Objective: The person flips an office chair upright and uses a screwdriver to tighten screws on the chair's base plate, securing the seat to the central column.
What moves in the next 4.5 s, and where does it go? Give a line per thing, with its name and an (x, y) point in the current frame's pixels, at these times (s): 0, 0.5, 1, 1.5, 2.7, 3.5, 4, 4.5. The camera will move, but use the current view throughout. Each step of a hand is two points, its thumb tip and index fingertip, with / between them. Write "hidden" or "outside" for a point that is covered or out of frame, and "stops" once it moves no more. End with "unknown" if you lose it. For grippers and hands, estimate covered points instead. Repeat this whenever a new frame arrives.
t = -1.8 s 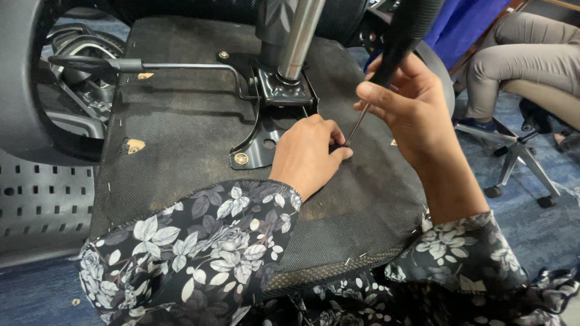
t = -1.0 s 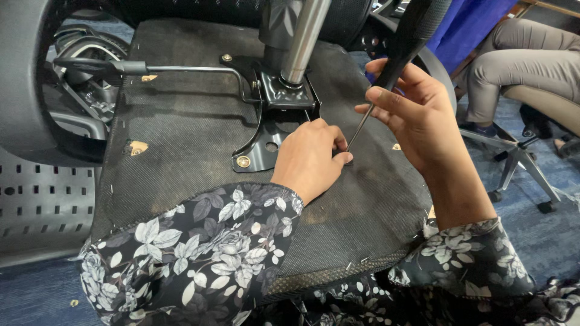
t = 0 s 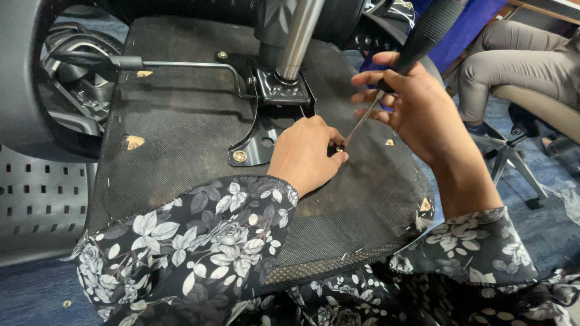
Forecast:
black-handled screwdriver: (399, 69) (395, 68) (392, 70) (385, 66) (374, 70) (389, 70) (418, 84) (389, 68)
left hand: (345, 157)/(338, 147) (350, 150)/(341, 143) (337, 138)/(344, 138) (343, 135)/(343, 132) (344, 137)/(348, 136) (338, 135)/(344, 138) (347, 150)/(349, 139) (343, 140)/(345, 134)
right hand: (392, 74)/(377, 60) (370, 92)/(376, 69) (375, 85)/(379, 60) (376, 85)/(361, 58) (372, 94)/(368, 78) (381, 86)/(375, 65) (364, 91)/(391, 85) (389, 81)/(375, 48)

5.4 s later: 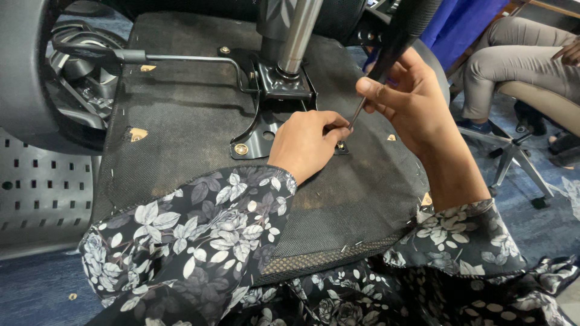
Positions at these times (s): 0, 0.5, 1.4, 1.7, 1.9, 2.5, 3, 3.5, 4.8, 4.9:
black-handled screwdriver: (384, 60) (372, 58) (391, 63) (386, 63) (384, 58) (376, 54) (378, 56) (378, 62) (386, 65) (387, 66)
right hand: (363, 83)/(366, 49) (369, 80)/(367, 66) (367, 90)/(377, 52) (360, 87)/(374, 53) (359, 85)/(372, 55) (376, 80)/(367, 60) (379, 79)/(370, 55) (380, 83)/(369, 52) (384, 91)/(374, 67) (385, 90)/(377, 67)

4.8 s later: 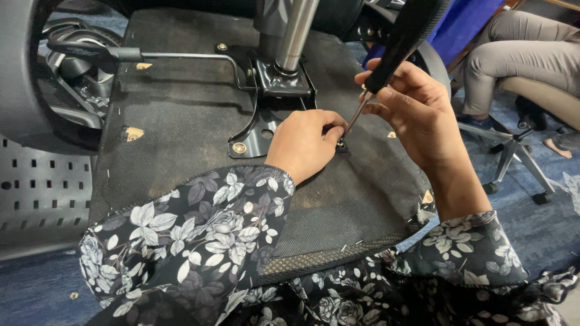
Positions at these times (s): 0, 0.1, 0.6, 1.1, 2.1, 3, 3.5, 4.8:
black-handled screwdriver: (387, 65) (388, 66) (394, 63) (392, 61) (392, 60) (379, 61) (371, 60) (380, 61)
right hand: (385, 91)/(375, 67) (386, 90)/(378, 66) (369, 90)/(393, 73) (383, 78)/(368, 51) (396, 76)/(380, 54) (364, 85)/(366, 63) (365, 87)/(361, 62) (381, 82)/(368, 53)

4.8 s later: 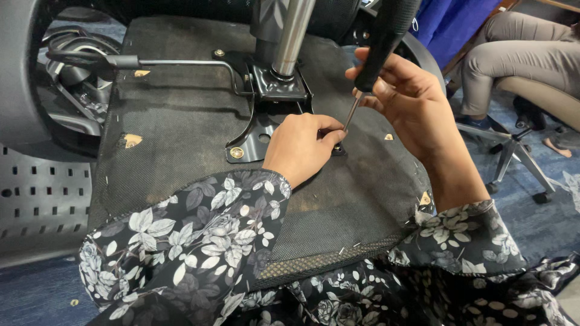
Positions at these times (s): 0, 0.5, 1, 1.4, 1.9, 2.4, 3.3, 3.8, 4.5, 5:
black-handled screwdriver: (374, 62) (377, 62) (380, 64) (372, 64) (374, 64) (381, 61) (414, 109) (396, 120) (415, 125) (412, 157)
black mesh office chair: (271, 116) (271, 116) (271, 116) (271, 116) (271, 116) (271, 116) (271, 116) (276, 113) (294, 102) (288, 101)
left hand: (341, 134)/(343, 131) (340, 132)/(341, 129) (340, 133)/(340, 130) (338, 133)/(339, 130) (338, 132)/(339, 129) (336, 133)/(339, 131) (336, 138)/(340, 132) (335, 138)/(340, 134) (334, 126)/(338, 122) (304, 116)/(306, 108)
right hand: (376, 83)/(363, 54) (374, 85)/(373, 69) (365, 91)/(365, 60) (374, 85)/(364, 56) (366, 88)/(367, 68) (359, 91)/(366, 62) (420, 100)/(411, 109) (403, 114)/(389, 125) (418, 109)/(406, 127) (412, 143)/(399, 160)

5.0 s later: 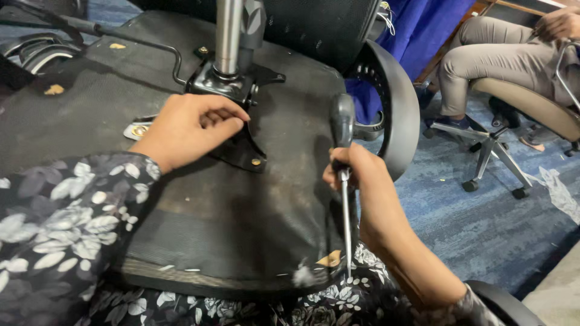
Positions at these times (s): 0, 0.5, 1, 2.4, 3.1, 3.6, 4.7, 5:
black-handled screwdriver: (343, 165) (306, 139) (317, 98) (314, 114) (313, 119) (302, 118) (318, 117) (311, 114)
black mesh office chair: (213, 110) (198, 111) (193, 105) (194, 113) stops
left hand: (237, 124)/(242, 115) (189, 102)/(187, 98) (226, 118)/(196, 99) (293, 174)/(309, 170) (288, 195)/(292, 186) (284, 189)/(292, 187) (284, 206)/(284, 189) (279, 201)/(288, 191)
right hand: (341, 150)/(330, 167) (310, 129)/(297, 145) (312, 102)/(322, 60) (325, 111)/(328, 38) (334, 99)/(338, 53) (341, 91)/(323, 57) (330, 96)/(323, 67) (339, 92)/(326, 50)

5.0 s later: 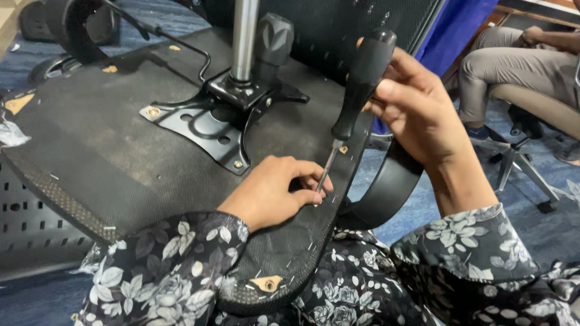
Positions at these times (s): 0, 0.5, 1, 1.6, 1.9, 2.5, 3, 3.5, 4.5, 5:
black-handled screwdriver: (350, 110) (360, 112) (369, 115) (354, 118) (344, 120) (295, 133) (272, 128) (271, 131) (273, 135) (270, 142)
black mesh office chair: (231, 117) (231, 117) (231, 115) (218, 122) (220, 125) (226, 136) (235, 139) stops
left hand: (318, 197)/(324, 188) (327, 198)/(333, 182) (325, 194)/(332, 183) (327, 197)/(317, 193) (312, 200)/(306, 200) (268, 210)/(253, 203) (261, 221)/(244, 215) (268, 225)/(250, 216) (265, 221)/(255, 211) (256, 212)/(254, 206)
right hand: (382, 87)/(363, 47) (374, 105)/(351, 56) (379, 103)/(362, 75) (371, 112)/(350, 77) (358, 113)/(342, 78) (305, 133)/(279, 92) (277, 120)/(250, 96) (297, 110)/(247, 37) (292, 120)/(259, 23) (300, 118)/(254, 24)

